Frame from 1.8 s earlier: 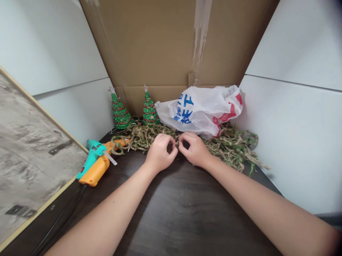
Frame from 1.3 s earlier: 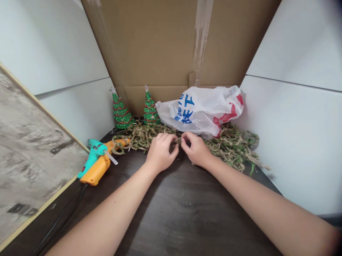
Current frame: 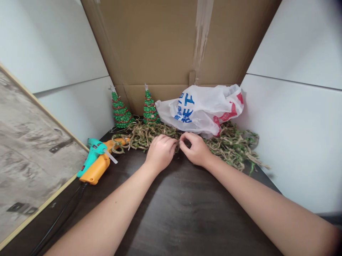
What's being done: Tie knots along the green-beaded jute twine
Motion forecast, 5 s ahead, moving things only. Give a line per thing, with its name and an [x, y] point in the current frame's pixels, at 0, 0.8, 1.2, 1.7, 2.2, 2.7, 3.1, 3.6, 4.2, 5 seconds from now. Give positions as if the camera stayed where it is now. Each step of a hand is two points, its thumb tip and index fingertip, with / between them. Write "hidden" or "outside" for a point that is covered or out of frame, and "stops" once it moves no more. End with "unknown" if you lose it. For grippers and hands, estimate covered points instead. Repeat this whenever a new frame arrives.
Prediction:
left hand: [175, 143]/[177, 145] [173, 139]/[176, 140] [172, 140]/[174, 142] [175, 139]/[176, 140] [177, 143]/[174, 149] [182, 147]/[182, 150] [167, 135]/[169, 141] [180, 143]/[177, 134] [176, 142]/[181, 142] [162, 136]/[165, 139]
right hand: [180, 143]/[180, 144] [182, 140]/[181, 141] [186, 137]/[185, 138] [186, 137]/[185, 139] [185, 140]/[185, 140] [183, 135]/[184, 140] [188, 130]/[189, 135] [182, 136]/[183, 140] [186, 132]/[187, 137] [187, 133]/[188, 137]

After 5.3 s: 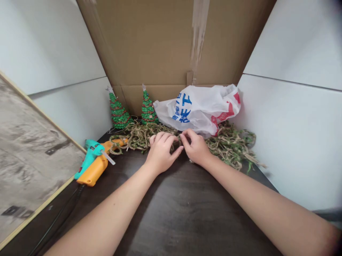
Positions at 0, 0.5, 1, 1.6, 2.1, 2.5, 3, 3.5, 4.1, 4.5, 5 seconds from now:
left hand: [180, 146]/[177, 142] [175, 145]/[176, 147] [176, 152]/[176, 155] [159, 137]/[163, 142] [176, 142]/[175, 134] [173, 139]/[175, 140] [167, 143]/[169, 148] [167, 142]/[171, 141] [174, 141]/[176, 142] [177, 143]/[181, 144] [176, 142]/[179, 144]
right hand: [181, 136]/[181, 139] [178, 139]/[179, 142] [181, 134]/[182, 138] [184, 134]/[185, 137] [180, 137]/[181, 139] [177, 142]/[174, 136] [182, 139]/[174, 137] [186, 138]/[179, 139] [184, 140]/[179, 143] [183, 140]/[176, 141] [181, 139]/[179, 142]

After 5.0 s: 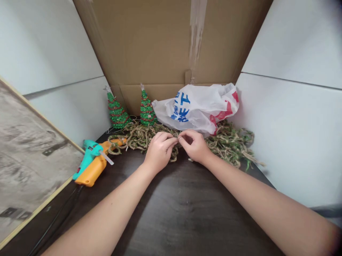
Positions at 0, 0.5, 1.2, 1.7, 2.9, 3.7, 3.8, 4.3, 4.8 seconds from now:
green-flecked jute twine: [177, 139] [184, 140] [180, 139] [181, 143] [178, 136] [177, 135] [177, 137] [176, 139] [174, 142]
left hand: [175, 141]/[178, 143] [179, 146]/[183, 147] [169, 142]/[172, 134] [179, 142]/[181, 141] [165, 136]/[169, 137] [172, 140]/[173, 138] [175, 141]/[176, 142] [173, 141]/[173, 142] [169, 139]/[171, 141]
right hand: [180, 138]/[178, 141] [185, 132]/[183, 135] [189, 125]/[184, 134] [175, 137]/[177, 138] [187, 134]/[190, 141] [178, 136]/[177, 137] [177, 137]/[176, 137] [176, 141]/[172, 141] [175, 142]/[174, 142]

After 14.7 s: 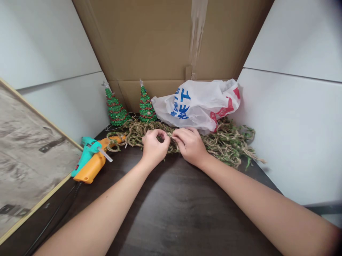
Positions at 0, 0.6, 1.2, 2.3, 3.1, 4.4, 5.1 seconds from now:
green-flecked jute twine: [172, 137] [172, 137] [173, 137] [173, 138] [173, 137] [179, 137] [179, 136]
left hand: [166, 135]/[167, 138] [170, 137]/[172, 137] [169, 137]/[171, 139] [168, 138]/[168, 139] [170, 134]/[172, 136] [169, 143]/[172, 141] [179, 143]/[178, 139]
right hand: [175, 136]/[171, 138] [175, 137]/[172, 137] [175, 136]/[172, 138] [175, 138]/[174, 142] [177, 136]/[174, 139] [186, 124]/[187, 132] [180, 124]/[182, 133]

